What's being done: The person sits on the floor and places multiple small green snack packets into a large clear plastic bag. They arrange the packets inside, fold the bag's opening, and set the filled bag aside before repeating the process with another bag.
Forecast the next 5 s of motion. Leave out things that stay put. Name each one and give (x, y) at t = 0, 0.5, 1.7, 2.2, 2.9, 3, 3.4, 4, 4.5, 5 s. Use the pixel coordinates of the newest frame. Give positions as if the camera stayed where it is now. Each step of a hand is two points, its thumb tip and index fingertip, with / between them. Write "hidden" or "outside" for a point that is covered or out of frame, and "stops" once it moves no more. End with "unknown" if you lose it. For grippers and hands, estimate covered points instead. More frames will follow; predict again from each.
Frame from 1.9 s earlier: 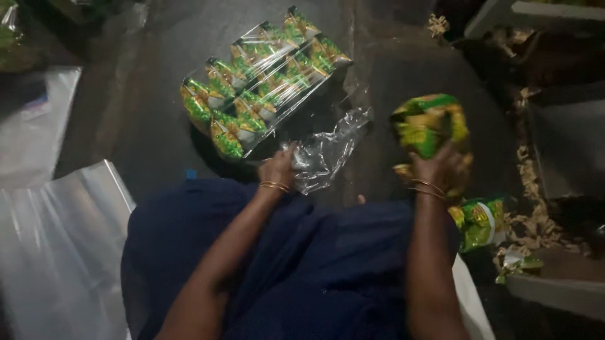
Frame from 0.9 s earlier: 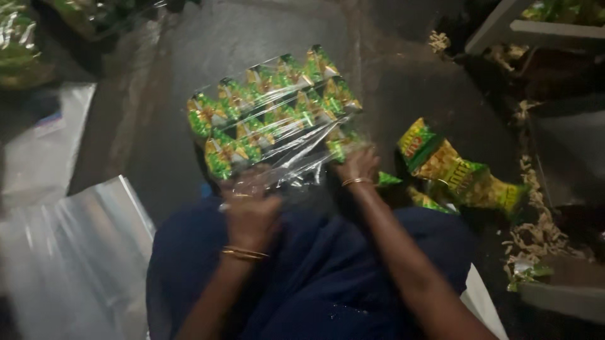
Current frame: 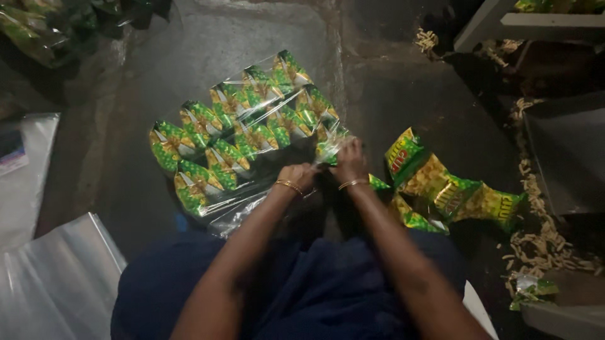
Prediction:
strip of green snack packets: (411, 179) (433, 188) (382, 177) (380, 179) (367, 168) (396, 153) (428, 161) (386, 214) (371, 222) (364, 220)
left hand: (312, 172)/(308, 173) (314, 169)/(315, 170) (294, 184)/(299, 173) (295, 194)/(307, 178) (292, 191)/(303, 179) (292, 191)/(303, 180) (294, 196)/(304, 183) (295, 193)/(299, 182) (270, 192)/(272, 173) (268, 186)/(264, 177)
right hand: (328, 170)/(340, 141) (407, 230)/(408, 206) (307, 172)/(314, 166) (304, 180)/(307, 158) (388, 190)/(383, 175) (399, 184)/(394, 164) (401, 197)/(386, 165) (315, 213)/(298, 197) (308, 215)/(299, 182) (292, 205)/(290, 177)

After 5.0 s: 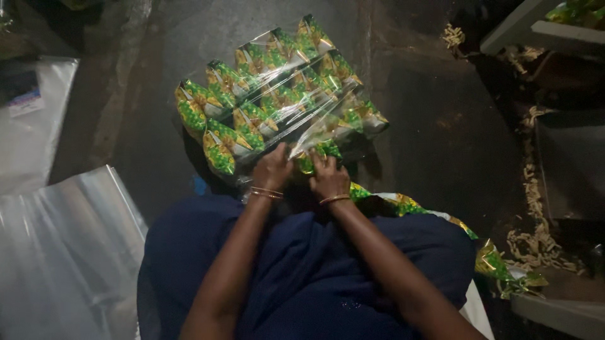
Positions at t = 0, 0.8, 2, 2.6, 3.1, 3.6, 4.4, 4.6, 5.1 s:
clear plastic bag filled with green snack packets: (276, 104) (276, 102) (286, 95) (280, 96) (286, 96) (290, 101) (283, 100) (285, 95) (279, 93)
strip of green snack packets: (383, 198) (360, 182) (335, 151) (322, 148) (323, 141) (328, 132) (326, 129) (325, 124) (321, 117)
left hand: (293, 155)/(289, 146) (296, 163)/(292, 159) (272, 166)/(261, 164) (268, 178)/(269, 169) (287, 168)/(280, 158) (298, 172)/(291, 169) (291, 170)/(286, 162) (277, 167)/(275, 162) (272, 169)/(265, 165)
right hand: (312, 178)/(314, 149) (357, 197)/(366, 156) (310, 186)/(299, 153) (310, 181)/(305, 151) (303, 179)/(308, 150) (305, 178)/(314, 152) (314, 196)/(302, 178) (312, 188)/(309, 161) (311, 187)/(304, 146)

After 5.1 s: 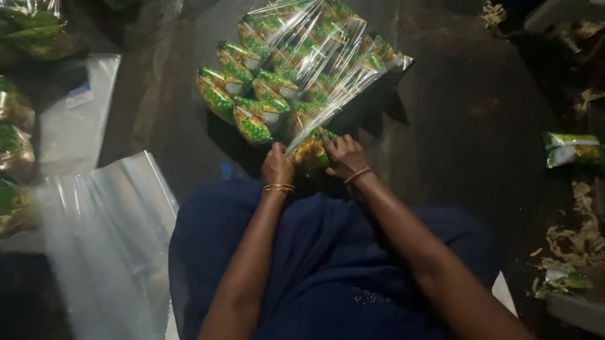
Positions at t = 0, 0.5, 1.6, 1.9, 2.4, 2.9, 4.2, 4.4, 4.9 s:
clear plastic bag filled with green snack packets: (298, 76) (301, 81) (312, 81) (321, 81) (382, 61) (371, 66) (337, 38) (345, 36) (396, 11)
strip of green snack packets: (340, 99) (339, 102) (332, 111) (332, 116) (336, 116) (332, 119) (325, 94) (331, 92) (363, 87)
left hand: (291, 153)/(284, 149) (291, 158)/(286, 147) (318, 186)/(320, 180) (304, 188)/(306, 186) (423, 127)/(441, 93) (427, 113)/(423, 113) (277, 123)/(235, 112) (269, 117)/(242, 104) (291, 99)/(285, 70)
right hand: (329, 171)/(323, 129) (294, 155)/(296, 133) (290, 182)/(291, 179) (339, 151)/(340, 150) (398, 114)/(410, 104) (380, 124)/(393, 109) (434, 108)/(429, 112) (433, 74)/(438, 80) (425, 104)/(419, 101)

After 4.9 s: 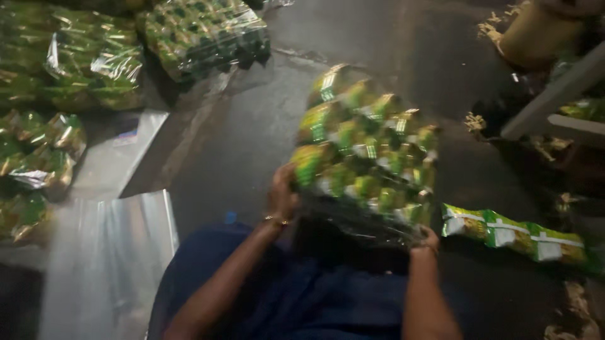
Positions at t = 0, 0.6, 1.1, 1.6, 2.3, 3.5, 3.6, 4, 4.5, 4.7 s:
clear plastic bag filled with green snack packets: (364, 151) outside stops
empty clear plastic bag: (106, 264) (106, 264) (106, 264) (107, 299) (112, 294) (108, 280) (115, 280) (243, 250) (311, 258) (327, 263)
left hand: (295, 187)/(294, 165) (167, 246)/(139, 231) (147, 293)/(130, 281) (118, 323)/(107, 321) (79, 298)/(76, 295) (156, 239)/(155, 236) (207, 233)/(206, 233) (284, 265)/(282, 255) (258, 265)/(248, 239) (269, 280)/(261, 252)
right hand: (416, 210)/(412, 207) (345, 199)/(351, 193) (379, 235)/(390, 228) (371, 244)/(380, 234) (366, 241)/(374, 232) (356, 224)/(365, 211) (324, 223)/(324, 211) (324, 227)/(325, 230) (415, 253)/(410, 253) (458, 272)/(453, 268)

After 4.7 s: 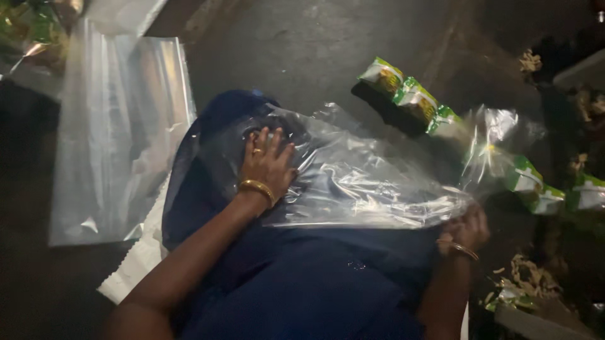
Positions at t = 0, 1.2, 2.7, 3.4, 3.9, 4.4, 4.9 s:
empty clear plastic bag: (345, 170) (311, 169) (353, 196) (355, 196) (351, 200) (360, 200) (365, 207)
left hand: (294, 171)/(290, 142) (393, 233)/(415, 187) (427, 223)/(434, 200) (460, 224)/(451, 216) (428, 208)/(435, 221) (448, 213)/(443, 218) (437, 238)/(428, 232)
right hand: (476, 205)/(471, 202) (448, 191)/(443, 172) (466, 228)/(474, 232) (464, 236)/(479, 226) (465, 196)/(466, 191) (516, 198)/(534, 193) (478, 255)/(466, 251)

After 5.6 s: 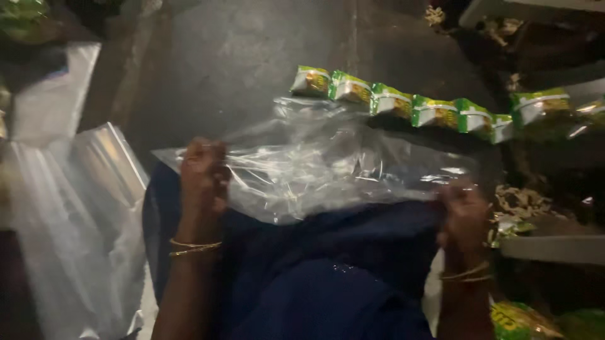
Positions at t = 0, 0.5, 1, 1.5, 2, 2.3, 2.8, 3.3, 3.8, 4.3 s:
empty clear plastic bag: (317, 170) (306, 193) (323, 166) (291, 179) (403, 197) (508, 208) (413, 90) (405, 122) (252, 121) (311, 175)
strip of green snack packets: (435, 113) (435, 113) (435, 113) (435, 113) (435, 113) (435, 113) (435, 113) (435, 113) (435, 113) (375, 92)
left hand: (212, 142)/(208, 151) (208, 146)/(187, 129) (206, 166)/(205, 165) (150, 192)/(153, 177) (299, 166)/(317, 134) (423, 166)/(485, 104) (401, 203)/(450, 203) (362, 144)/(382, 107) (170, 73)/(174, 79) (264, 161)/(265, 159)
right hand: (444, 188)/(444, 188) (372, 206)/(381, 172) (384, 160)/(380, 157) (443, 118)/(436, 119) (476, 228)/(468, 220) (559, 233)/(530, 216) (419, 68)/(419, 64) (331, 102)/(339, 69) (308, 131)/(295, 127) (316, 106)/(323, 84)

